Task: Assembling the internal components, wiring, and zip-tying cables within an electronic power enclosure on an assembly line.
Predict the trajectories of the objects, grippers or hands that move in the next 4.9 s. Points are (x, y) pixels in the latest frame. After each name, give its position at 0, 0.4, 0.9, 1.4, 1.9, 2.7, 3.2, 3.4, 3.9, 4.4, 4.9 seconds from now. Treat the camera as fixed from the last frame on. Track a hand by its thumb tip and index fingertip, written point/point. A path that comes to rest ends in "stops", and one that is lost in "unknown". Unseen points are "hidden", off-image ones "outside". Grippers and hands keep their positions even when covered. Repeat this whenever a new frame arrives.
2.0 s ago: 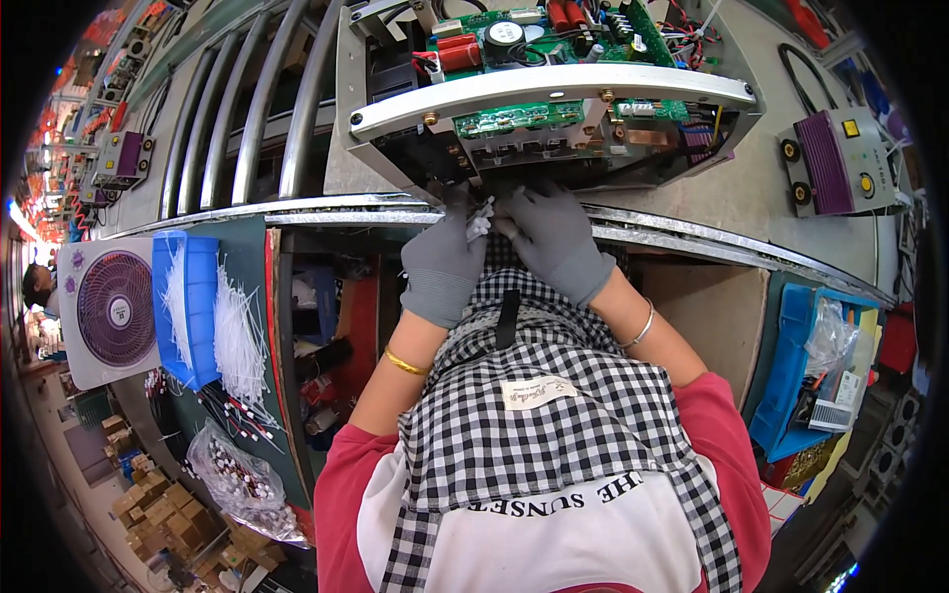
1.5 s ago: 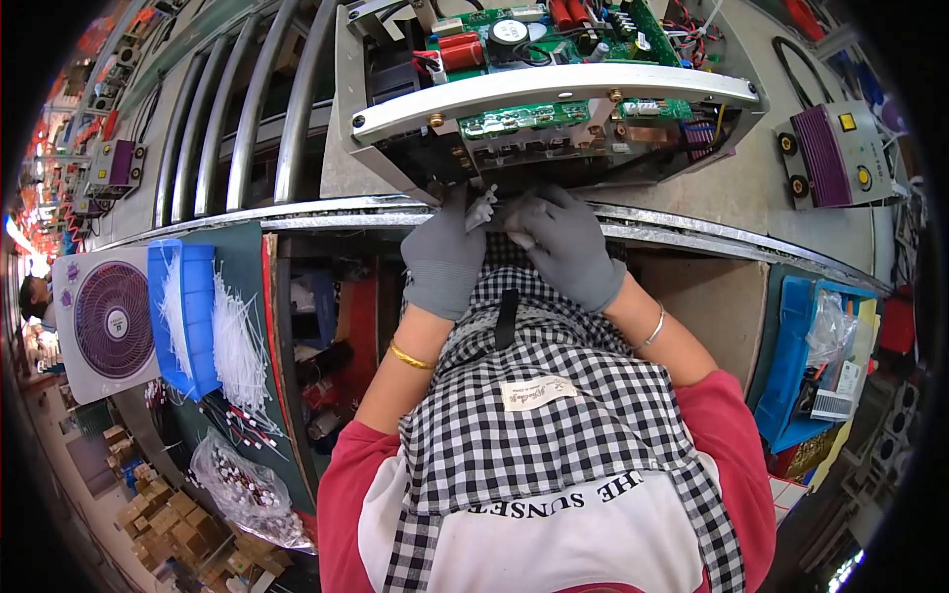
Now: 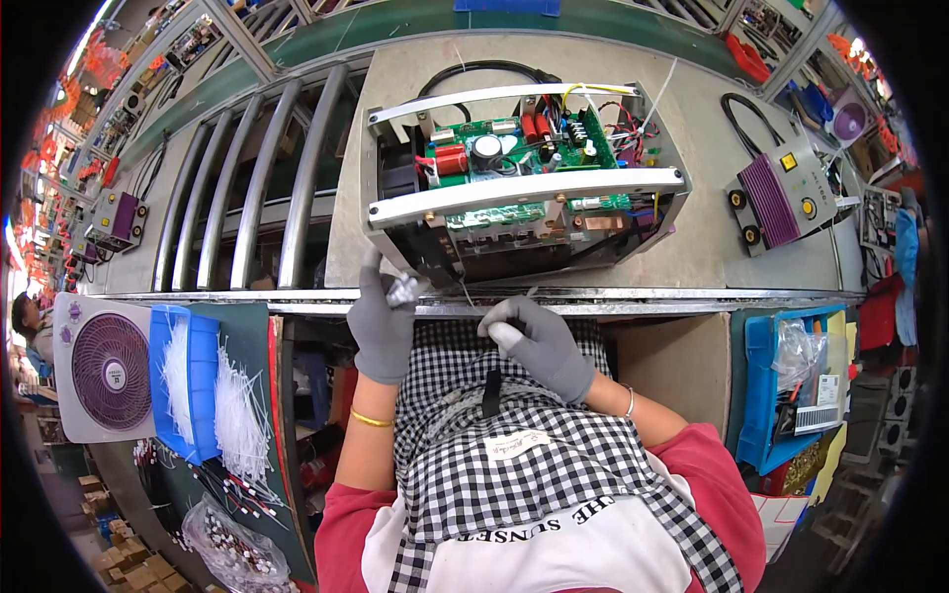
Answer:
bundle of white zip ties: (403, 289) (389, 267) (202, 508) (207, 492) (211, 478) hidden (332, 323) (353, 278) (405, 255) (408, 281) (416, 344)
black sleeved cable with white connectors: hidden hidden hidden hidden hidden (160, 531) (459, 312) (578, 309) (561, 318) (560, 337) (558, 322)
multicolored twisted wire harness: hidden hidden hidden hidden hidden (132, 546) (421, 388) hidden hidden hidden hidden
left hand: (422, 280)/(376, 244) (382, 284)/(370, 236) (209, 508)/(203, 509) (238, 531)/(233, 539) (217, 480)/(208, 485) (102, 531)/(93, 513) (358, 314)/(369, 282) (382, 268)/(353, 230) (415, 260)/(390, 253) (417, 285)/(392, 269) (432, 329)/(402, 285)
right hand: (497, 329)/(490, 326) (466, 370)/(463, 362) (428, 410)/(425, 402) (430, 426)/(425, 419) (437, 428)/(430, 420) (415, 418)/(406, 399) (537, 373)/(527, 353) (621, 372)/(612, 357) (604, 371)/(596, 359) (604, 390)/(593, 380) (583, 377)/(567, 370)

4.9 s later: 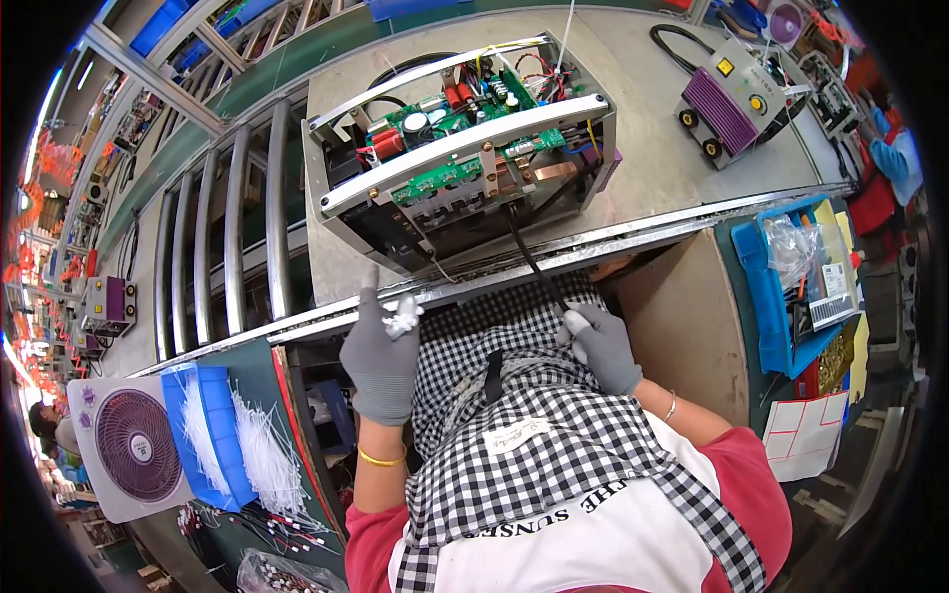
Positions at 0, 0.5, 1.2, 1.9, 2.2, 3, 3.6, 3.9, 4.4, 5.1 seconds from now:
bundle of white zip ties: (402, 317) (490, 336) (478, 286) (470, 218) (477, 219) (433, 198) (442, 197) (444, 199) (450, 195) (438, 187)
black sleeved cable with white connectors: (535, 268) (504, 273) (512, 240) (508, 205) (523, 193) (527, 200) (518, 208) (522, 213) (522, 212) (513, 212)
left hand: (414, 300)/(376, 266) (501, 333)/(490, 314) (497, 284)/(490, 268) (503, 193)/(497, 226) (493, 168)/(511, 213) (458, 169)/(437, 134) (465, 168)/(444, 134) (466, 173)/(444, 134) (467, 177)/(445, 132) (458, 168)/(440, 126)
right hand: (574, 314)/(558, 313) (522, 284)/(500, 292) (521, 214)/(497, 220) (525, 216)/(519, 195) (529, 193)/(528, 177) (550, 153)/(548, 143) (544, 159)/(546, 144) (547, 166)/(546, 142) (541, 163)/(542, 138) (532, 177)/(532, 134)

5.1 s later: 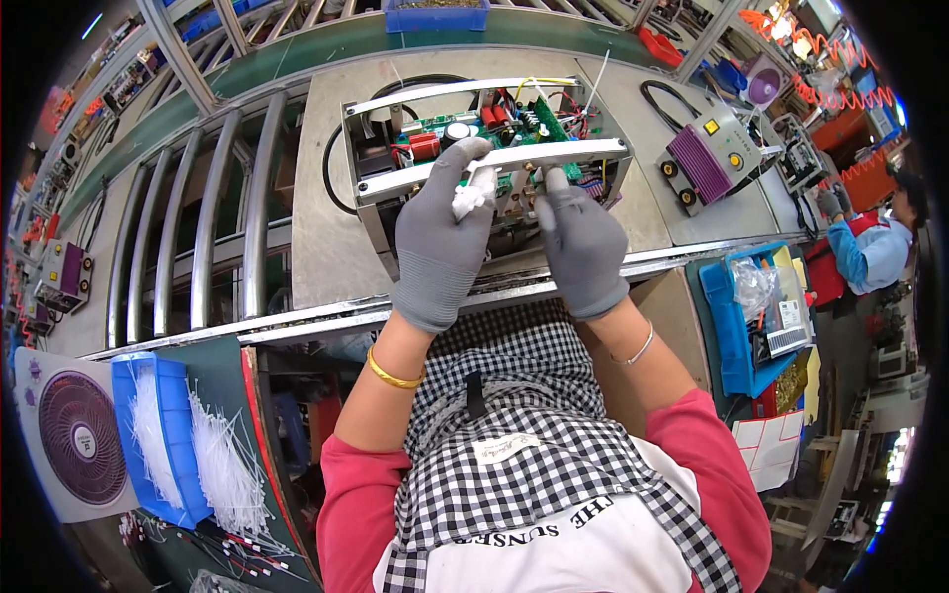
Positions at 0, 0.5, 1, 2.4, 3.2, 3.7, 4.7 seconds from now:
bundle of white zip ties: (472, 197) (480, 207) (538, 240) (521, 241) (540, 240) stops
black sleeved cable with white connectors: (519, 234) (523, 215) (528, 191) stops
multicolored twisted wire harness: hidden hidden (594, 218) (608, 188) (612, 188) (601, 192) (593, 190)
left hand: (493, 183)/(487, 140) (520, 172)/(534, 156) (576, 233)/(575, 212) (512, 239)/(526, 175) (524, 248)/(546, 193) (522, 249)/(544, 193) (519, 240)/(542, 186)
right hand: (545, 203)/(555, 164) (557, 264)/(551, 222) (609, 225)/(603, 208) (573, 192)/(570, 170) (567, 198)/(558, 174) (557, 198)/(556, 174) (565, 200)/(557, 173)

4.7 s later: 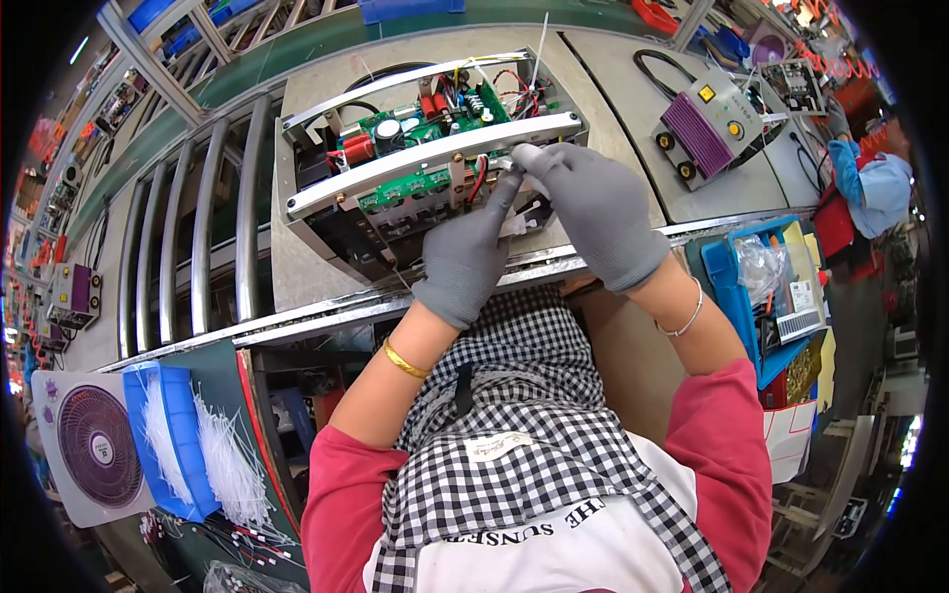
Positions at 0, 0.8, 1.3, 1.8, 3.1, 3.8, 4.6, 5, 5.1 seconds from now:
bundle of white zip ties: (515, 224) (512, 226) (512, 227) (514, 229) (496, 228) (459, 258) (466, 261) stops
multicolored twisted wire harness: (568, 172) (583, 162) (581, 174) (581, 172) (529, 180) (507, 208) (505, 189) stops
left hand: (501, 228)/(517, 170) (499, 234)/(516, 169) (500, 237)/(515, 172) (498, 238)/(514, 177) (481, 235)/(494, 175) (466, 252)/(474, 203) (483, 257)/(479, 238) (461, 276)/(457, 203) (461, 278)/(458, 204)
right hand: (538, 185)/(526, 156) (535, 168)/(524, 149) (533, 177)/(538, 170) (529, 185)/(530, 170) (505, 198)/(486, 156) (528, 246)/(522, 224) (497, 227)/(492, 213) (493, 212)/(486, 197) (498, 213)/(489, 197)

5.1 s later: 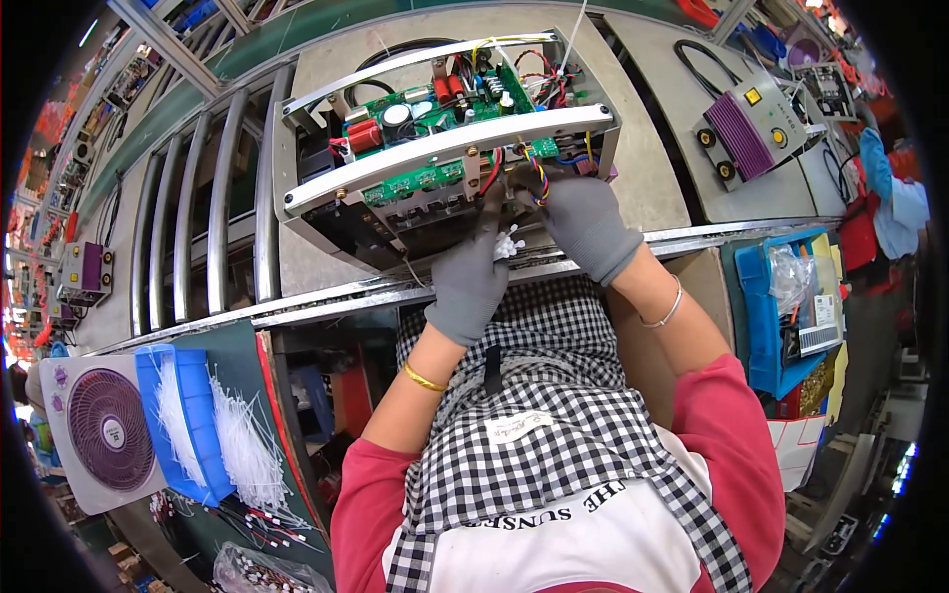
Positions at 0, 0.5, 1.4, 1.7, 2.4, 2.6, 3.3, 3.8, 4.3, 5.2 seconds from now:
bundle of white zip ties: (506, 245) (503, 238) (492, 176) (522, 148) (513, 150) (506, 152) (481, 45) (483, 35) (514, 47) (490, 74)
multicolored twisted wire harness: (541, 176) (552, 178) (533, 150) (531, 155) (525, 164) stops
white zip tie: hidden hidden hidden hidden (565, 95) (547, 98) (562, 47) (560, 23) (558, 63) (536, 96)
left hand: (492, 261)/(493, 185) (494, 251)/(503, 194) (512, 166)/(494, 105) (508, 164)/(501, 109) (517, 158)/(501, 101) (527, 157)/(506, 92) (518, 72)/(492, 66) (531, 64)/(511, 58) (546, 95)/(518, 92) (522, 106)/(498, 106)
right hand: (534, 197)/(526, 180) (521, 194)/(529, 179) (542, 164)/(550, 185) (539, 157)/(550, 189) (605, 86)/(588, 83) (592, 74)/(572, 75) (588, 1)/(576, 16) outside (580, 41)/(575, 49) (541, 113)/(536, 70)

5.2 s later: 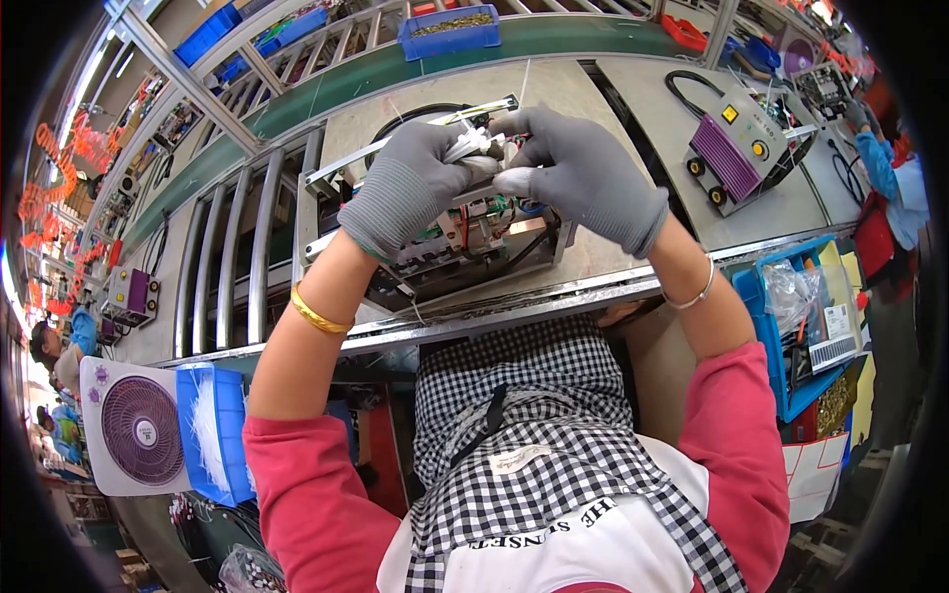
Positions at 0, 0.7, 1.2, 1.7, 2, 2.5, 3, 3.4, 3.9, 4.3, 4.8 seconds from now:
bundle of white zip ties: (470, 142) (500, 160) (302, 102) (478, 346) (492, 365) (495, 342) (455, 280) (451, 265) (447, 266) (422, 259) (411, 251)
white zip tie: (506, 157) (516, 176) (503, 214) (504, 209) (515, 239) stops
white zip tie: hidden hidden hidden hidden hidden (504, 327) (535, 255) (527, 257) (509, 237) (510, 233) (495, 239)
left hand: (496, 167)/(481, 168) (497, 171)/(495, 161) (366, 88)/(390, 54) (506, 338)/(529, 319) (517, 358)/(541, 343) (520, 348)/(528, 350) (481, 259)/(428, 224) (468, 240)/(439, 228) (470, 245)/(448, 228) (457, 239)/(454, 239) (447, 236)/(452, 236)
right hand: (508, 172)/(506, 134) (516, 168)/(512, 146) (527, 247)/(529, 235) (511, 227)/(513, 221) (504, 293)/(496, 270) (515, 326)/(513, 314) (588, 260)/(578, 256) (583, 258)/(572, 245) (547, 252)/(537, 237) (553, 252)/(544, 236) (521, 250)/(512, 236)

